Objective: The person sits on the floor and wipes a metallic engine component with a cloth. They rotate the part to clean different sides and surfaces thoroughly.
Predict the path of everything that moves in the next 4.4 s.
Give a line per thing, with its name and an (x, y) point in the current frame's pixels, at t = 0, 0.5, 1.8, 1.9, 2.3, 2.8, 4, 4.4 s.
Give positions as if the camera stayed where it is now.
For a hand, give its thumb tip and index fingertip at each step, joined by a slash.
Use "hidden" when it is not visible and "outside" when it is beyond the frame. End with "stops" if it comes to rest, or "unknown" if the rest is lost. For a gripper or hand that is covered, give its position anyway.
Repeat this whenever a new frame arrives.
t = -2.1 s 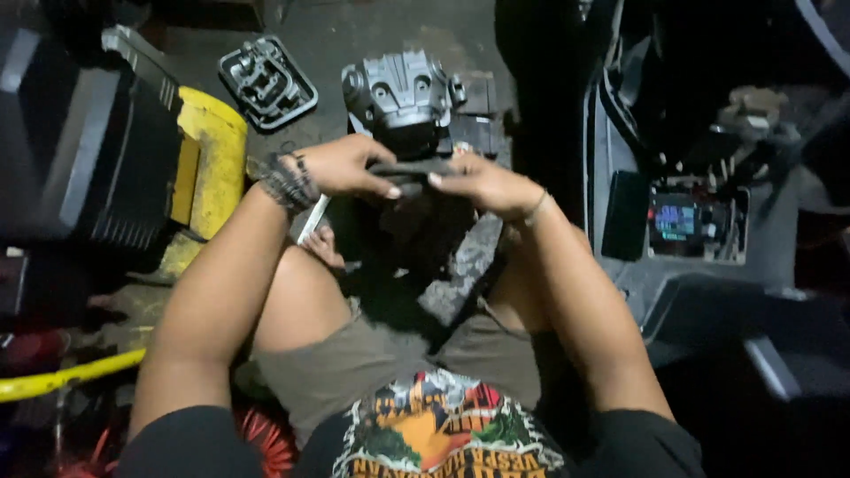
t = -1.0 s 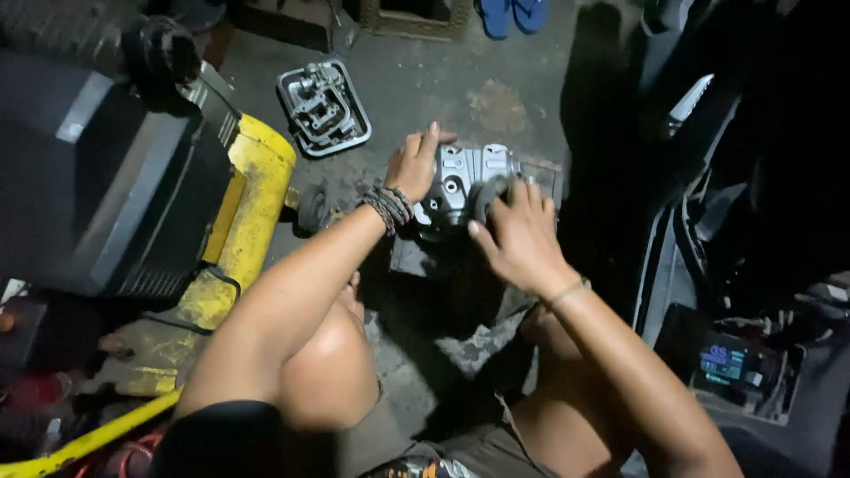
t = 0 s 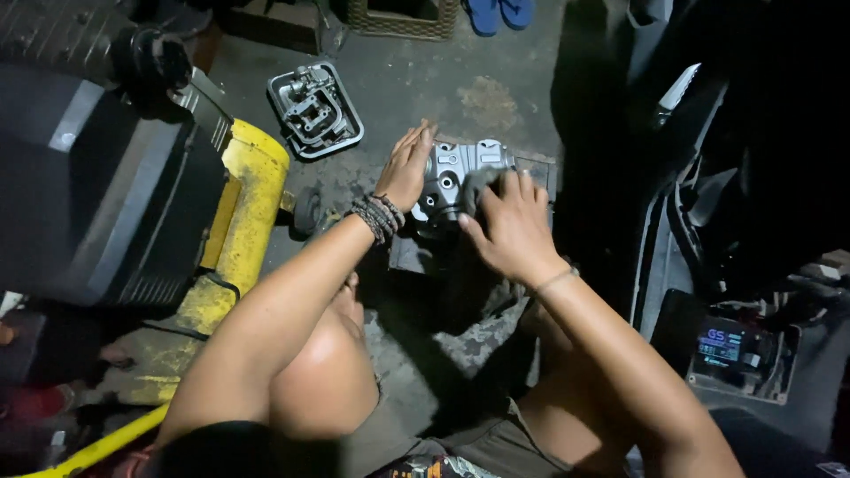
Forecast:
gray cleaning cloth: (478, 223) (477, 235) (466, 238) (466, 240) (462, 237) (470, 233) (476, 241) (477, 242)
left hand: (429, 127)/(437, 121) (438, 140)/(435, 125) (422, 134)/(420, 126) (417, 133)/(422, 129) (400, 126)/(423, 133) (406, 129)/(428, 136) (404, 147)/(413, 136) (370, 149)/(376, 139)
right hand: (459, 221)/(488, 214) (455, 227)/(483, 213) (438, 207)/(466, 179) (439, 205)/(469, 183) (437, 218)/(457, 185) (450, 217)/(476, 196) (454, 199)/(479, 170) (454, 164)/(474, 146)

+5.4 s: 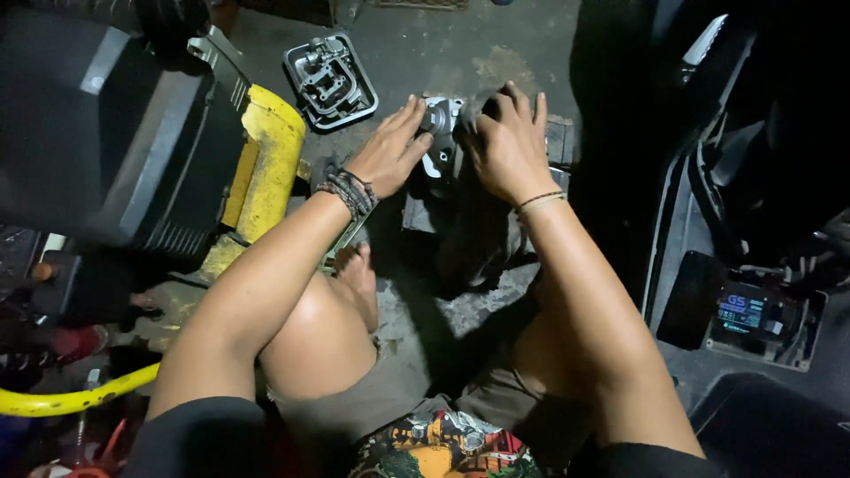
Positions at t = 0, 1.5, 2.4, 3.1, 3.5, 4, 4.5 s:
gray cleaning cloth: (478, 206) (474, 263) (493, 222) (507, 202) (485, 212) (460, 197) (457, 204)
left hand: (427, 139)/(420, 103) (448, 249)/(449, 246) (415, 123)/(418, 118) (401, 100)/(407, 99) (417, 113)/(423, 98) (420, 99)/(433, 97) (425, 99)/(432, 102)
right hand: (468, 138)/(482, 133) (496, 296)/(488, 299) (539, 203)/(505, 168) (549, 159)/(534, 162) (477, 217)/(498, 173) (444, 197)/(463, 155) (452, 221)/(462, 160)

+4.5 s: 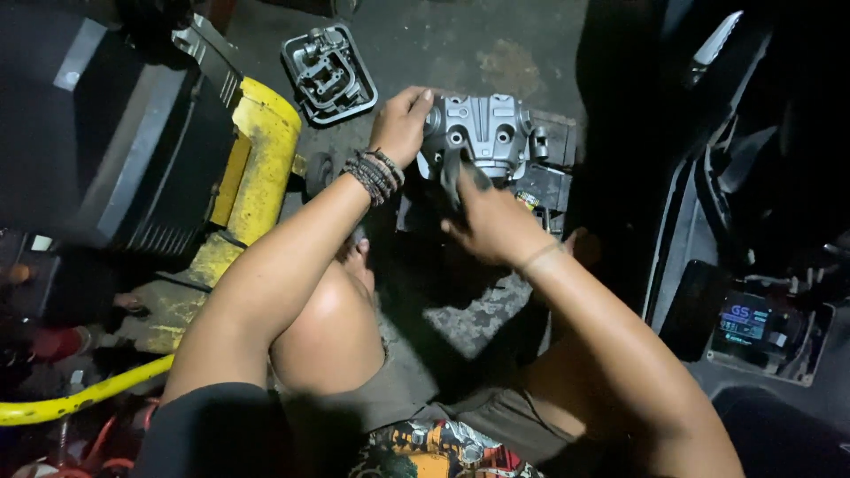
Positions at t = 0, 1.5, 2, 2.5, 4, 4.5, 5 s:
silver engine cylinder head: (475, 137) (476, 128) (475, 132) (479, 132) (494, 136) (492, 134) (483, 138)
gray cleaning cloth: (458, 206) (495, 208) (503, 203) (504, 198) (512, 216) (514, 223) (504, 213)
left hand: (427, 96)/(434, 99) (425, 90)/(435, 88) (432, 86)/(434, 93) (481, 113)/(467, 91) (492, 110)/(484, 90) (481, 94)/(477, 77) (466, 92)/(453, 79)
right hand: (453, 223)/(464, 160) (483, 201)/(504, 154) (495, 176)/(530, 131) (491, 142)/(530, 119) (488, 167)/(532, 159) (517, 204)/(514, 185) (490, 191)/(505, 162)

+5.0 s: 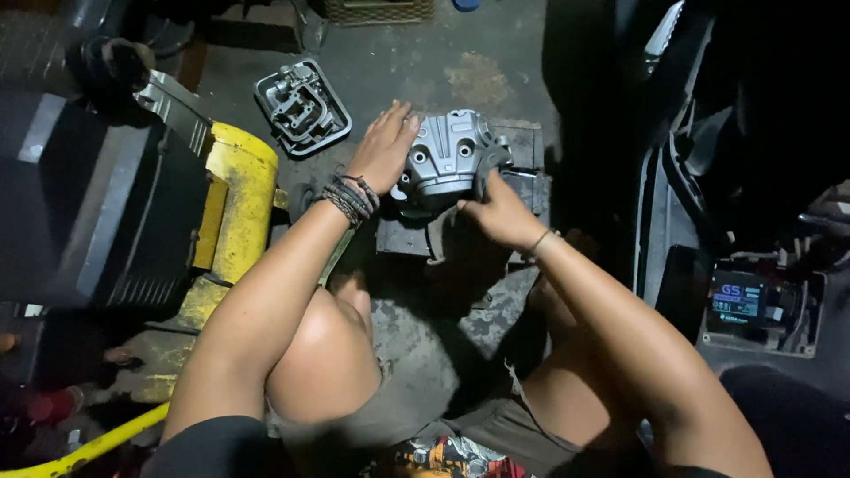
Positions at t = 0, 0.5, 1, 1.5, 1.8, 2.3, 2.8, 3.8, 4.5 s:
gray cleaning cloth: (473, 226) (454, 207) (428, 226) (403, 255) (399, 252) (416, 225) (420, 222) (421, 219) (414, 218)
left hand: (419, 114)/(409, 102) (409, 112)/(403, 103) (382, 115)/(399, 123) (389, 201)/(418, 184) (379, 206)/(386, 189) (397, 162)/(384, 141) (396, 149)/(394, 127) (429, 133)/(398, 79) (416, 137)/(383, 96)
right hand: (456, 206)/(469, 177) (428, 235)/(455, 199) (417, 218)/(433, 166) (410, 234)/(403, 227) (418, 242)/(406, 219) (473, 143)/(498, 102) (463, 140)/(475, 108) stops

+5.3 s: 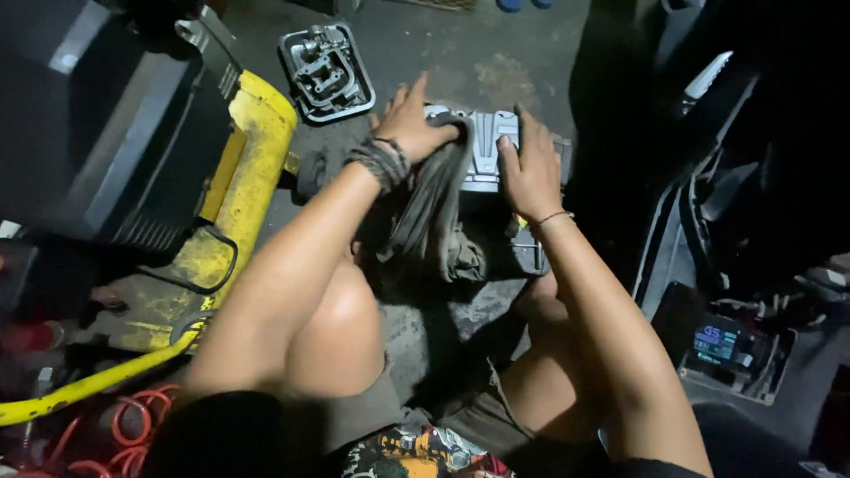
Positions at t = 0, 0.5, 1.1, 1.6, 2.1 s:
left hand: (458, 134)/(421, 74) (434, 123)/(400, 80) (442, 109)/(408, 80) (455, 111)/(418, 76) (458, 142)/(435, 76)

